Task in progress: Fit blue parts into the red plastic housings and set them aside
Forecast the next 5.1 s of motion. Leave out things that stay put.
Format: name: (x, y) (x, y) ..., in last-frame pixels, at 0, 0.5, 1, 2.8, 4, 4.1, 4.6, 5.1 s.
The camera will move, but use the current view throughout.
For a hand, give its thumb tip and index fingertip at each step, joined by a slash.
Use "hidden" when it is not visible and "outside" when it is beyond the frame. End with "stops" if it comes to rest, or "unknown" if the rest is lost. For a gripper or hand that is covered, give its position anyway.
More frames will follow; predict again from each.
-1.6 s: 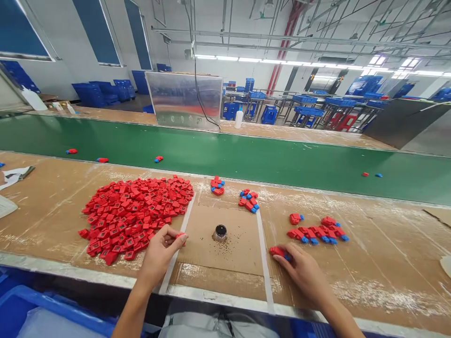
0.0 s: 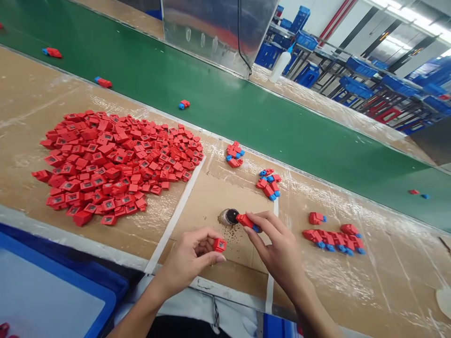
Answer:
red and blue plastic part: (247, 222) (247, 221) (242, 242) (312, 228) hidden hidden (317, 251) (317, 251)
red and blue plastic part: hidden hidden hidden hidden (281, 212) (281, 213) (261, 227) (245, 223)
red plastic housing: hidden hidden hidden hidden (156, 227) (160, 234) (208, 242) (215, 238)
left hand: (226, 256)/(224, 247) (227, 259)/(223, 248) (224, 259)/(227, 248) (147, 213)/(141, 203) (161, 230)/(160, 229) (162, 234)/(162, 233) (220, 246)/(216, 250) (220, 248)/(222, 232)
right hand: (249, 227)/(244, 216) (248, 227)/(243, 216) (243, 248)/(239, 237) (308, 211)/(306, 205) (276, 213)/(272, 205) (278, 214)/(273, 206) (264, 230)/(260, 217) (248, 226)/(241, 218)

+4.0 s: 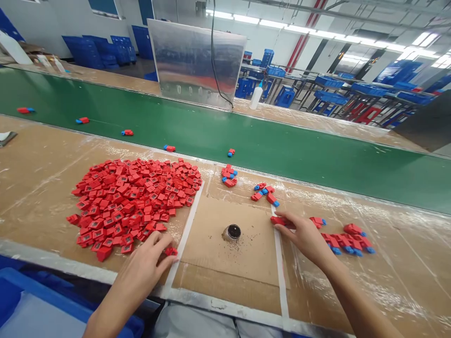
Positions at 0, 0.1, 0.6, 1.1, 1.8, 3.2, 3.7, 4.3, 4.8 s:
red and blue plastic part: (280, 222) (280, 223) (259, 236) (247, 233) (248, 234) (233, 266) (330, 216) (332, 218) (334, 221)
red plastic housing: (171, 251) (174, 257) (217, 258) (223, 254) (226, 263) (225, 266) hidden hidden hidden
red and blue plastic part: (231, 152) (231, 152) (231, 152) (231, 152) (231, 152) (231, 152) (231, 152) (285, 160) (260, 228)
red plastic housing: hidden hidden hidden hidden hidden hidden hidden (163, 239) (214, 246)
left hand: (175, 253)/(174, 253) (176, 257)/(176, 256) (228, 260)/(226, 265) (228, 262)/(229, 248) (231, 274)/(232, 266) (230, 277)/(235, 277) unknown
right hand: (277, 224)/(273, 216) (279, 224)/(275, 218) (263, 239)/(259, 228) (249, 237)/(243, 231) (247, 240)/(242, 234) (236, 274)/(227, 271) (339, 208)/(337, 207) (277, 166)/(280, 166) (261, 231)/(255, 221)

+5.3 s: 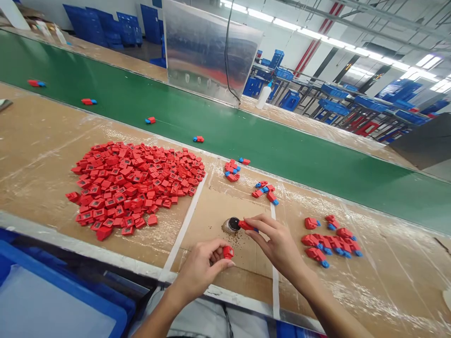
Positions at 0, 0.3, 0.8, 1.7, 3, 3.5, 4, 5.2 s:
red and blue plastic part: (247, 225) (246, 225) (247, 225) (233, 256) hidden hidden hidden hidden
red and blue plastic part: (245, 161) (245, 161) (245, 161) (245, 161) (245, 161) (288, 154) (295, 213) (247, 224)
red plastic housing: hidden hidden hidden hidden hidden (163, 229) (209, 231) (221, 244)
right hand: (249, 229)/(242, 223) (247, 228)/(240, 224) (248, 229)/(245, 222) (237, 261)/(230, 260) (295, 178)/(294, 172) (274, 169)/(276, 162) (276, 218)/(271, 211) (247, 228)/(241, 224)

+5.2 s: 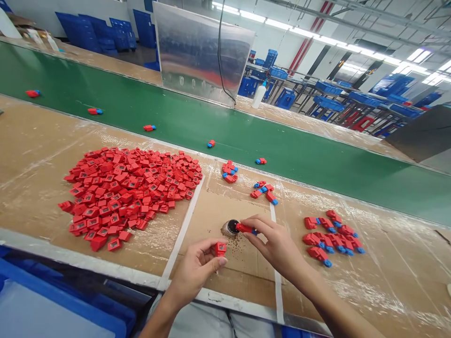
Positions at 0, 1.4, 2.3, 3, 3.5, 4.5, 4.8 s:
red and blue plastic part: (245, 228) (234, 251) (229, 258) hidden hidden hidden hidden
red plastic housing: (221, 249) (222, 256) (223, 258) hidden hidden hidden hidden
red and blue plastic part: (261, 161) (261, 161) (261, 161) (261, 161) (257, 179) (242, 231) (241, 229)
red plastic housing: hidden hidden hidden hidden (167, 215) (178, 234) (204, 245)
left hand: (228, 257)/(228, 243) (228, 264)/(235, 257) (227, 273)/(234, 264) unknown
right hand: (247, 231)/(241, 227) (235, 257)/(228, 252) (235, 265)/(226, 264) (302, 170)/(304, 167) unknown

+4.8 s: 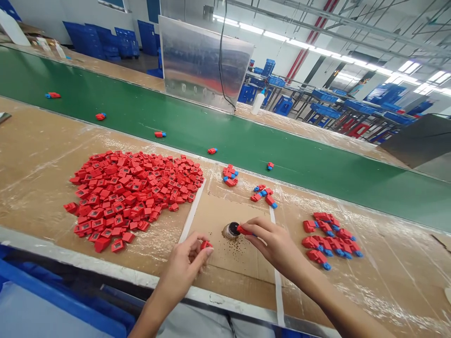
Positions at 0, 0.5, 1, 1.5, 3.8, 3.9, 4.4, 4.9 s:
red and blue plastic part: (243, 229) (245, 236) (234, 255) (226, 262) hidden hidden hidden hidden
red plastic housing: (206, 246) (224, 254) (224, 256) (222, 261) hidden hidden hidden hidden
red and blue plastic part: (270, 166) (270, 166) (270, 166) (270, 166) (298, 240) (295, 243) (287, 249) (287, 236)
red plastic housing: hidden hidden hidden hidden hidden (185, 224) (184, 237) (213, 247)
left hand: (213, 247)/(211, 245) (229, 264)/(227, 254) (230, 268)/(230, 257) (225, 270)/(230, 267) unknown
right hand: (248, 234)/(240, 231) (247, 242)/(241, 234) (238, 261)/(230, 253) (235, 267)/(227, 270) (272, 240)/(267, 232) (273, 243)/(268, 237) (279, 253)/(270, 243) (275, 239)/(269, 229)

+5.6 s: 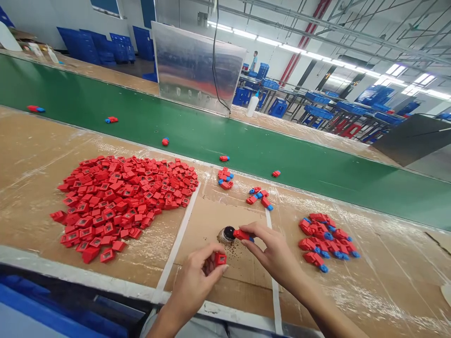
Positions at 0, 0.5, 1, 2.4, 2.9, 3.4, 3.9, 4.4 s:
red and blue plastic part: (243, 235) (240, 236) (235, 253) hidden hidden hidden hidden hidden
red and blue plastic part: (276, 174) (276, 174) (276, 174) (276, 174) (318, 169) (314, 193) (279, 252) (243, 235)
red plastic housing: hidden hidden hidden hidden hidden (170, 213) (198, 235) (221, 259)
right hand: (244, 238)/(239, 231) (241, 238)/(236, 234) (237, 257)/(231, 248) (342, 220)/(334, 217) (307, 177)/(305, 174) (307, 200)/(296, 205) (272, 253)/(261, 242) (244, 237)/(236, 229)

